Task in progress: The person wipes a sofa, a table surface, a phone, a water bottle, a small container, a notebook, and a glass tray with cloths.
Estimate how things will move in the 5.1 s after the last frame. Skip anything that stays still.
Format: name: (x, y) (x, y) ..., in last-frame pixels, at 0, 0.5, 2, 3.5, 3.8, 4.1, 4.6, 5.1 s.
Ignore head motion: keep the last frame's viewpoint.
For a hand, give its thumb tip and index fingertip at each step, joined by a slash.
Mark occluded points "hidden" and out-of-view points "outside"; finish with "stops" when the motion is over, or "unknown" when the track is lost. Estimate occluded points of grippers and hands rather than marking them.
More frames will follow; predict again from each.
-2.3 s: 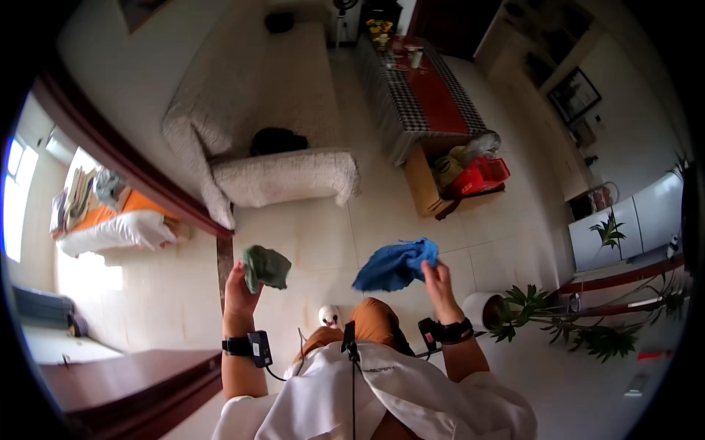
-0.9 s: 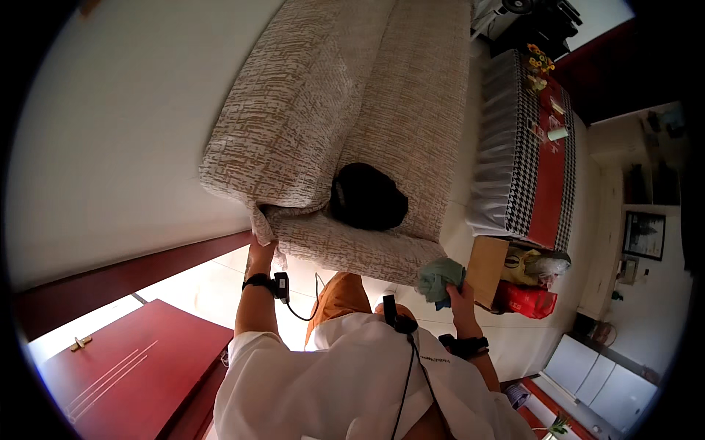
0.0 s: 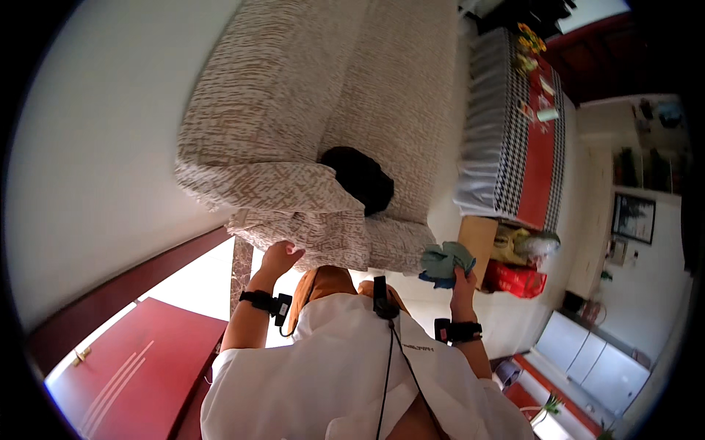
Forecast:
green cloth: (444, 260) (447, 277) (443, 275) (337, 239) (295, 217) (308, 212) (304, 212) (357, 259)
blue cloth: (442, 280) (438, 295) hidden (390, 243) (408, 232) (366, 217) (397, 235) (405, 247)
beige patterned sofa cover: (308, 225) (322, 234) (334, 215) (299, 193) stops
left hand: (306, 253)/(294, 247) (293, 243)/(294, 247) (405, 264)/(401, 252) (347, 256)/(353, 250) (287, 226)/(285, 217) (297, 223)/(297, 211) (296, 223)/(293, 211) (358, 271)/(363, 262)
right hand: (456, 266)/(456, 258) (460, 284)/(459, 278) (447, 288)/(442, 280) (368, 263)/(370, 252) (402, 247)/(404, 242) (354, 236)/(351, 232) (375, 260)/(377, 244) (387, 272)/(390, 252)

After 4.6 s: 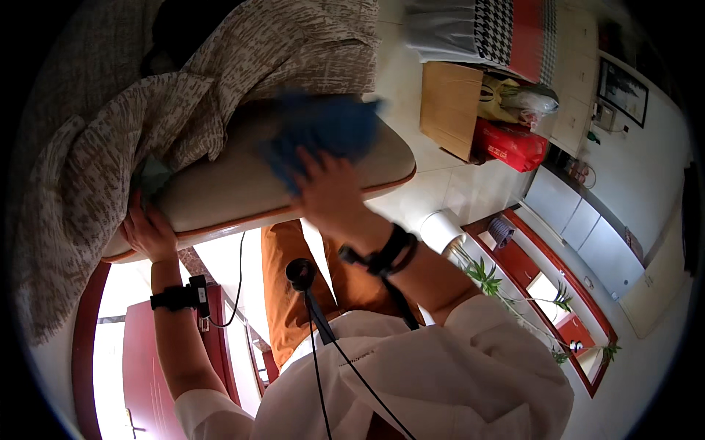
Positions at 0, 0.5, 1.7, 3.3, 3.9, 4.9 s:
green cloth: (152, 176) (263, 210) hidden (244, 225) (206, 182) (130, 234)
blue cloth: (322, 134) (343, 157) (323, 149) (316, 157) (343, 138) (376, 132)
left hand: (147, 204)/(136, 188) (274, 228)/(274, 213) (140, 219)/(142, 203) (268, 234)/(258, 226) (218, 190)/(227, 157) (145, 234)/(133, 219)
right hand: (294, 197)/(288, 166) (322, 213)/(316, 173) (312, 198)/(314, 163) (326, 193)/(321, 152) (347, 171)/(348, 122) (368, 161)/(380, 112)

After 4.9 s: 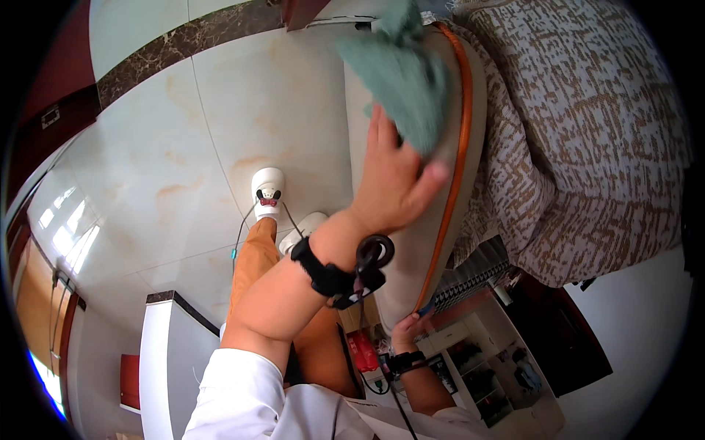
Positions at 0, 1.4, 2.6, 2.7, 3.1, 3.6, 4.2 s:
green cloth: (399, 77) (349, 170) (358, 239) (365, 235) (381, 310) (439, 244) (452, 267)
blue cloth: (426, 308) hidden (427, 286) (426, 282) (404, 320) (424, 291) (410, 287)
left hand: (446, 168)/(435, 117) (360, 185)/(377, 186) (350, 250)/(378, 245) (361, 265)/(382, 254) (387, 327)/(384, 303) (421, 265)/(418, 239) (414, 282)/(438, 275)
right hand: (415, 315)/(428, 299) (423, 323)/(439, 308) (414, 300)/(430, 281) (412, 311)/(429, 293) (397, 338)/(407, 319) (420, 298)/(411, 276) (404, 307)/(393, 286)

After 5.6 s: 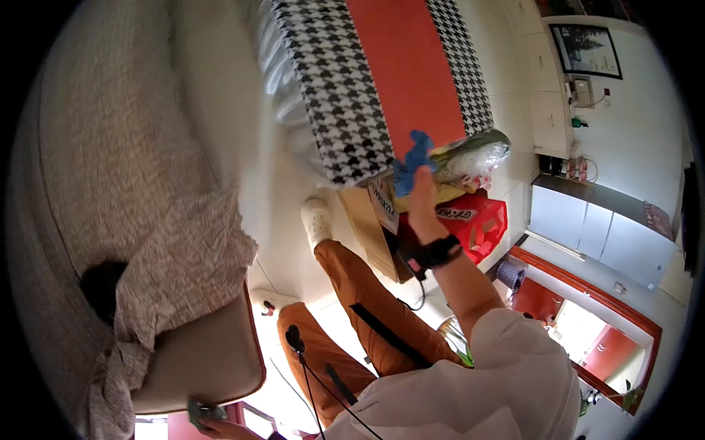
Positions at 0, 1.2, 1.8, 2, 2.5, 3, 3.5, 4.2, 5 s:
green cloth: (204, 412) (296, 42) (339, 44) stops
blue cloth: (414, 162) (384, 103) (400, 109) (412, 117) (389, 105) (393, 110) (396, 107) (394, 121) (394, 122)
left hand: (197, 414)/(190, 407) (289, 55)/(287, 54) outside outside outside outside outside stops
right hand: (410, 171)/(400, 161) (363, 117)/(369, 102) (387, 120)/(392, 108) (388, 114)/(404, 110) (365, 105)/(385, 101) (369, 111)/(388, 105) (368, 105)/(386, 99) (368, 115)/(386, 116) (371, 115)/(384, 117)

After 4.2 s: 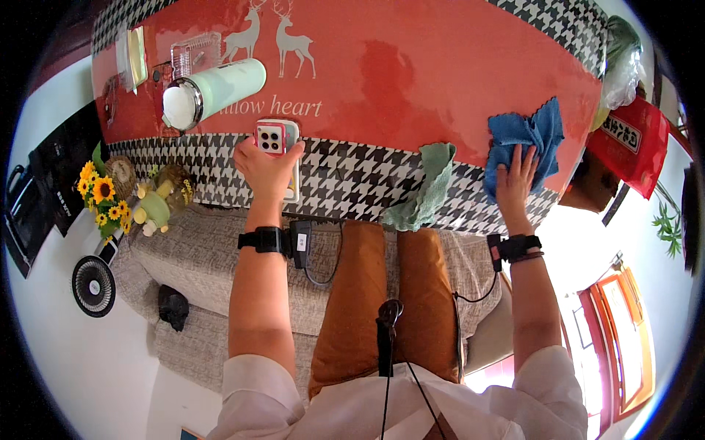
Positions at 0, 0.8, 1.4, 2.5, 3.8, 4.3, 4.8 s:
blue cloth: (523, 145) (524, 147) (541, 143) (534, 121) (503, 20) (569, 55) (535, 99)
left hand: (296, 149)/(250, 141) (294, 146)/(247, 140) (288, 147)/(242, 143) (304, 154)/(251, 141) (361, 34)/(327, 7) unknown
right hand: (500, 167)/(513, 145) (504, 169)/(512, 149) (521, 138)/(541, 132) (515, 141)/(518, 117) (477, 54)/(476, 27) (535, 75)/(542, 57) (526, 126)/(535, 106)

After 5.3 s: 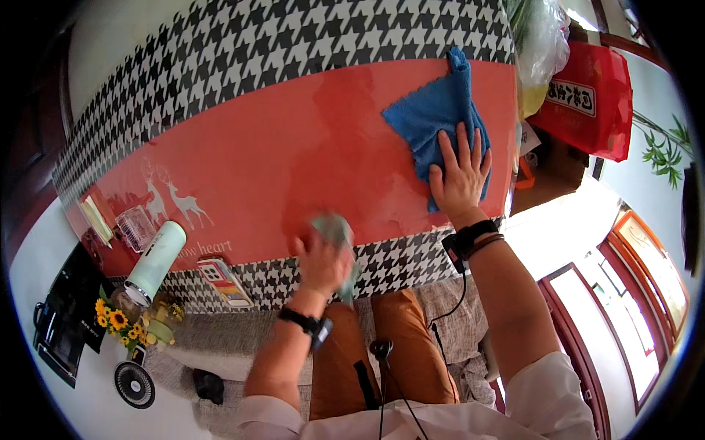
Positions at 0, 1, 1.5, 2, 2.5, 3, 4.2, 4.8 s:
green cloth: (335, 244) (261, 251) (276, 216) (272, 224) (290, 236) stops
blue cloth: (441, 123) (446, 136) (377, 254) (442, 219) (408, 240) stops
left hand: (351, 247)/(343, 219) (284, 256)/(254, 233) (278, 209)/(239, 194) (272, 206)/(239, 191) (293, 299)/(265, 285) (355, 428)/(342, 414) (317, 394)/(311, 388) (261, 370)/(255, 365)
right hand: (439, 167)/(445, 134) (438, 162)/(442, 130) (363, 286)/(353, 264) (399, 256)/(404, 234) (452, 369)/(449, 364) (466, 375)/(466, 369) (470, 354)/(473, 349) (419, 291)/(427, 271)

